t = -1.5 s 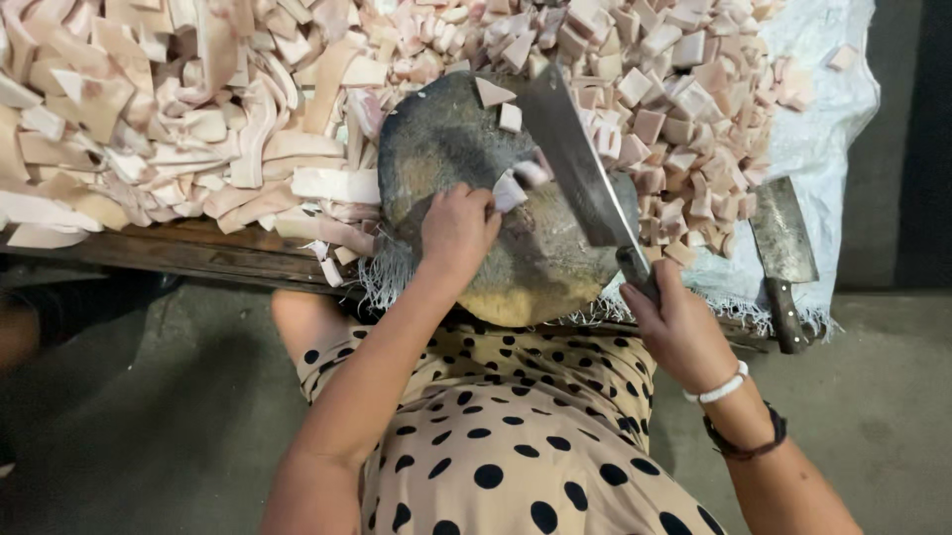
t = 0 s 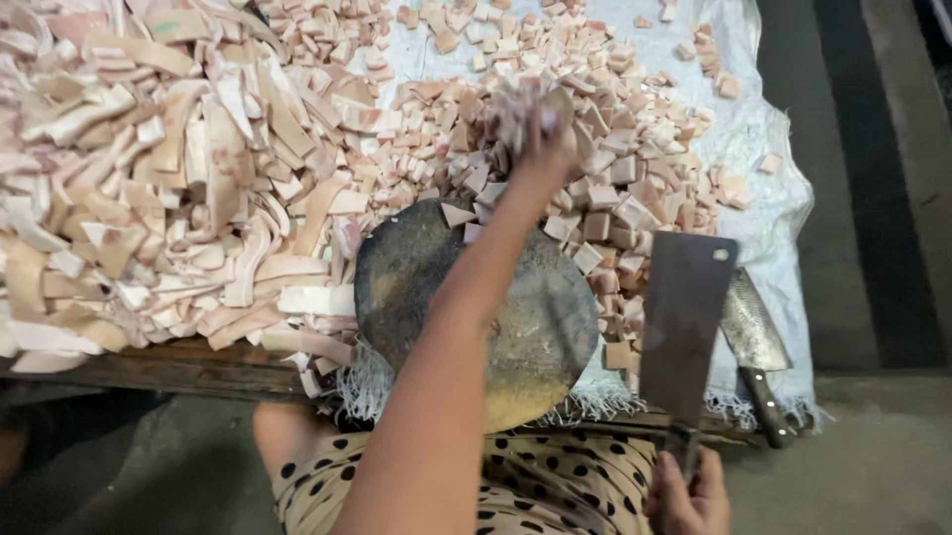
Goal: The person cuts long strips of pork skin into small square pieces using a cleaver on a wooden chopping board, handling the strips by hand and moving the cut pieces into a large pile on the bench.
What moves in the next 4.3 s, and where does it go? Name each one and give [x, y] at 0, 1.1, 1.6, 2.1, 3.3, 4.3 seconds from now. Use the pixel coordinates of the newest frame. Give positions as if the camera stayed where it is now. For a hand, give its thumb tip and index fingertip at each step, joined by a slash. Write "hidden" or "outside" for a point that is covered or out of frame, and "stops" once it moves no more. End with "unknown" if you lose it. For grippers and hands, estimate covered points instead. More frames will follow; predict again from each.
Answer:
steel cleaver with a hole in the blade: [686, 342] [589, 325] [597, 331] [593, 328] [568, 325] [508, 326]
white pork skin strip with a reddish patch: hidden hidden hidden hidden [378, 242] [459, 332]
left hand: [554, 163]/[582, 156] [387, 226]/[381, 205] [300, 223]/[287, 180] [370, 120]/[370, 105] [371, 268]/[376, 232] [442, 368]/[436, 355]
right hand: [668, 457]/[672, 455] [605, 436]/[626, 432] [603, 434]/[627, 435] [601, 434]/[628, 427] [586, 433]/[608, 430] [564, 433]/[585, 421]

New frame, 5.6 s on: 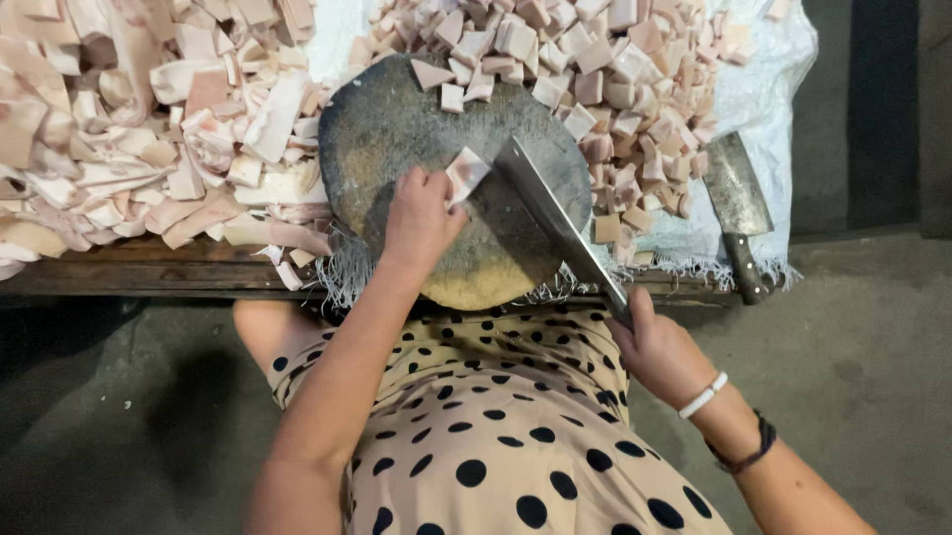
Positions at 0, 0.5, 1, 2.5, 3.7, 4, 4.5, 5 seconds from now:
steel cleaver with a hole in the blade: [550, 215] [613, 125] [570, 172] [548, 152] [595, 132] [550, 217] [584, 129] [524, 180]
white pork skin strip with a reddish patch: [463, 177] [501, 190] [495, 199] hidden hidden hidden hidden hidden
narrow pink pork skin strip: [278, 235] [278, 235] [278, 235] [284, 235] [503, 212] [494, 221] [493, 195] [473, 210]
left hand: [458, 208]/[443, 196] [483, 215]/[471, 206] [484, 229]/[479, 212] [289, 245]/[252, 205] [467, 252]/[467, 230] [474, 259]/[466, 247] [465, 232]/[453, 221] [457, 249]/[447, 239]
right hand: [612, 321]/[633, 304] [639, 296]/[666, 281] [629, 304]/[651, 294] [620, 282]/[633, 272] [634, 294]/[653, 267] [615, 333]/[632, 311] [624, 298]/[641, 270] [598, 284]/[618, 276]

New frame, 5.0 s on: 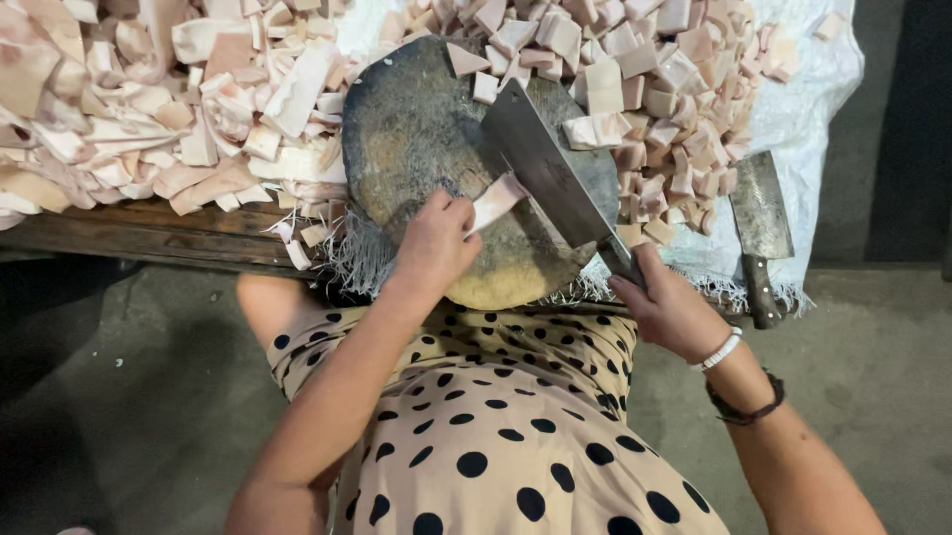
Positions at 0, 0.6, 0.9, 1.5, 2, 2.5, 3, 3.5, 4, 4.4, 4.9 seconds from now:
steel cleaver with a hole in the blade: [550, 175] [582, 131] [563, 171] [529, 208] [663, 166] [595, 205] [606, 202] [594, 206] [572, 193] [522, 217] [629, 59]
narrow pink pork skin strip: [495, 202] [520, 173] [500, 184] [479, 196] [540, 154] [534, 154] [546, 141] [543, 149] [534, 190] hidden hidden
broad white pork skin strip: [299, 88] [299, 88] [299, 88] [299, 88] [299, 88] [299, 88] [299, 88] [299, 88] [299, 88] [313, 90] [314, 75]
left hand: [475, 240]/[467, 229] [490, 212]/[480, 200] [484, 216]/[476, 207] [471, 215]/[457, 195] [529, 180]/[516, 149] [509, 152]/[505, 150] [529, 144]/[535, 112] [528, 155]/[528, 136] [541, 197]/[528, 180] [308, 113]/[296, 79] [309, 106]/[287, 86]
right hand: [616, 286]/[636, 280] [624, 285]/[650, 273] [614, 294]/[627, 281] [599, 311]/[618, 287] [674, 318]/[680, 309] [631, 329]/[643, 318] [633, 327]/[645, 322] [630, 328]/[638, 318] [614, 306]/[632, 296] [610, 303]/[619, 276] [667, 184]/[693, 171]

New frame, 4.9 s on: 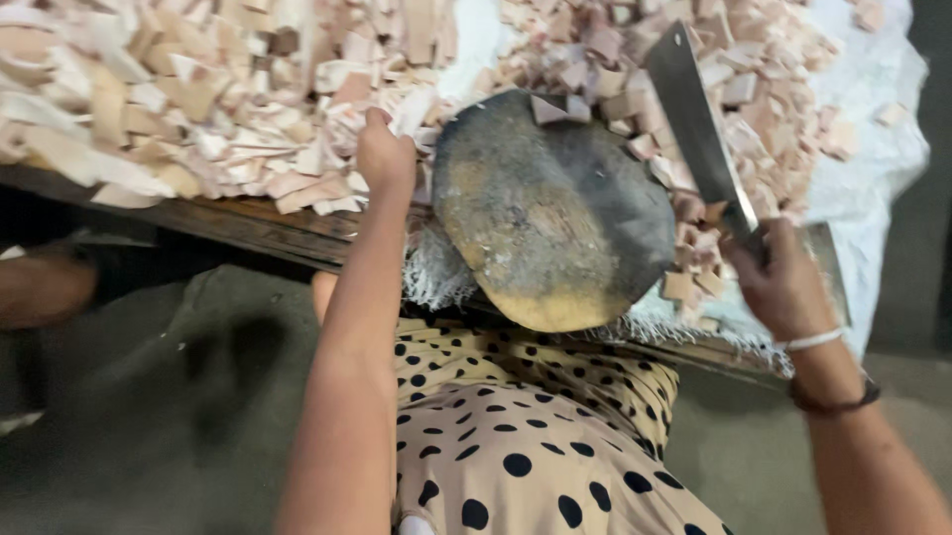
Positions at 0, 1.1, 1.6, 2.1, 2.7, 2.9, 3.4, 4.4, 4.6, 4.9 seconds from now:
steel cleaver with a hole in the blade: [699, 131] [645, 235] [628, 240] [657, 191] [613, 237] [567, 255] [702, 188] [659, 223] [666, 217] [686, 195]
broad white pork skin strip: [408, 113] [564, 231] [565, 233] [556, 226] [548, 230] [548, 230] [548, 230] hidden hidden hidden
long pink and white pork skin strip: hidden hidden hidden hidden hidden hidden hidden [436, 74] [589, 183] [595, 220]
left hand: [399, 138]/[384, 119] [532, 242]/[520, 230] [542, 239]/[528, 227] [535, 245]/[532, 230] [513, 238]/[504, 226] [516, 245]/[502, 231] [489, 178]/[492, 171] [460, 147]/[474, 94] [562, 218]/[564, 194] [541, 261]/[546, 230]
right hand: [725, 245]/[752, 237] [678, 354]/[698, 348] [662, 358]/[685, 351] [670, 349]/[694, 350] [642, 354]/[660, 349] [617, 363]/[643, 350] [708, 306]/[720, 306] [688, 328]/[700, 336] [685, 331]/[692, 337] [698, 342]/[712, 347]

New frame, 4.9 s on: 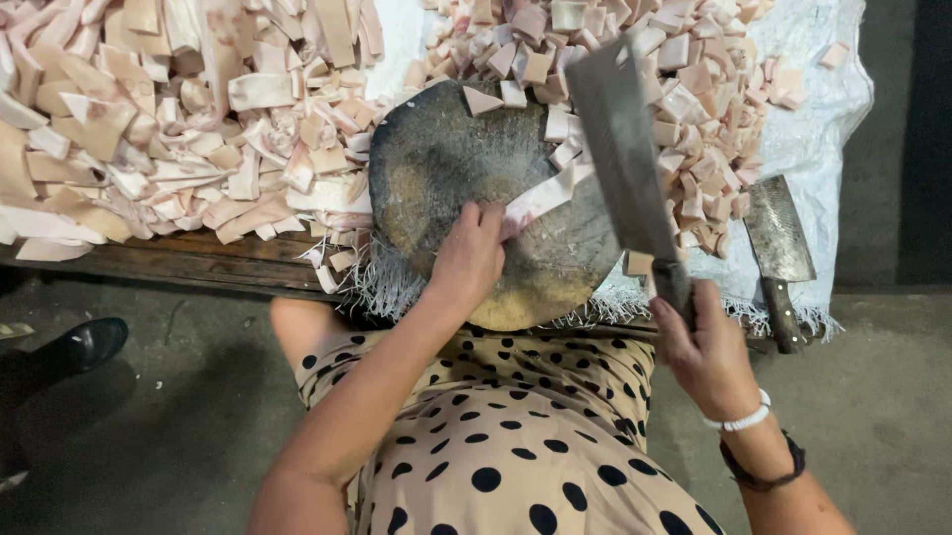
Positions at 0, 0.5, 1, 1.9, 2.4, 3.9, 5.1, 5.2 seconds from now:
steel cleaver with a hole in the blade: [623, 160] [609, 211] [581, 221] [581, 174] [607, 173] [591, 192] [546, 224] [553, 215]
long pink and white pork skin strip: [541, 198] [522, 220] [506, 224] [517, 203] [534, 178] hidden hidden hidden
pork skin strip with a red streak: hidden hidden hidden hidden hidden [478, 147] [507, 209] [505, 207]
left hand: [494, 248]/[494, 215] [490, 255]/[488, 236] [494, 249]/[487, 236] [495, 230]/[488, 220] [507, 192]/[510, 182] [453, 157]/[445, 150] [494, 241]/[482, 222] [493, 237]/[482, 213]
right hand: [654, 308]/[669, 310] [653, 332]/[678, 335] [625, 325]/[650, 319] [629, 321]/[651, 316] [641, 299]/[652, 302] [637, 293]/[654, 294] [602, 318]/[623, 305] [611, 323]/[629, 315]

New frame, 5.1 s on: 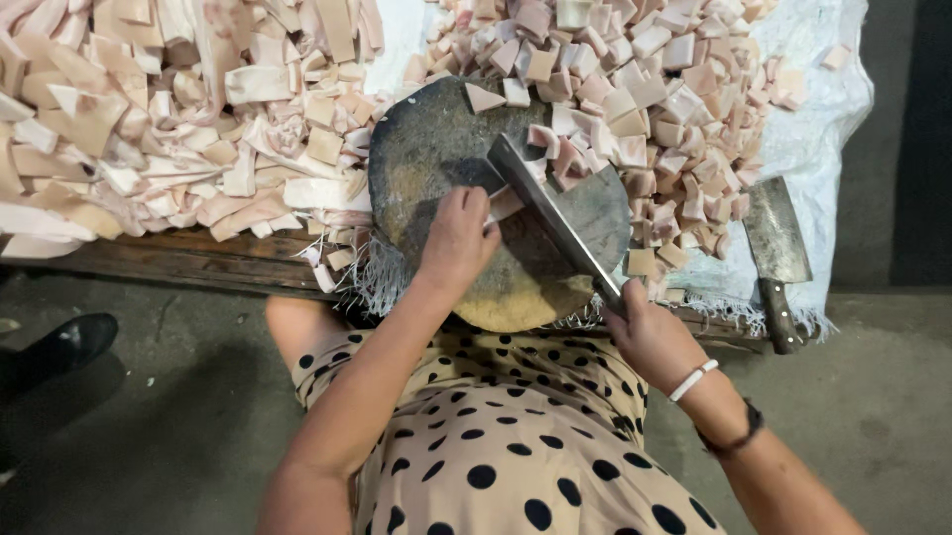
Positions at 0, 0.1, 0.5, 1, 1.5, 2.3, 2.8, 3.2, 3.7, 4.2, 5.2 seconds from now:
steel cleaver with a hole in the blade: [547, 215] [554, 207] [567, 137] [569, 244] [580, 157] [635, 127] [540, 190] [604, 157] [647, 113] [588, 187] [544, 212]
pork skin strip with a red streak: [509, 201] [506, 198] [508, 195] [498, 202] [485, 190] [485, 190] [559, 159] [574, 156] [592, 152] stops
flat white rectangular pork skin strip: [327, 193] [327, 193] [327, 193] [327, 193] [327, 193] [327, 193] [320, 167] [346, 106] [506, 189] [492, 211] [499, 207]
left hand: [495, 232]/[483, 213] [494, 229]/[483, 204] [493, 225]/[479, 204] [488, 228]/[474, 209] [467, 224]/[446, 210] [388, 171]/[388, 152] [322, 165]/[318, 165] [358, 96]/[347, 88] [475, 212]/[460, 200] [469, 223]/[458, 215] [485, 220]/[472, 207]
right hand: [602, 310]/[623, 297] [611, 315]/[629, 308] [625, 296]/[648, 280] [635, 347]/[653, 327] [639, 322]/[658, 301] [672, 259]/[692, 247] [612, 258]/[625, 252] [644, 259]/[651, 259] [667, 276]/[684, 271] [630, 287]/[651, 284] [602, 301]/[623, 290]

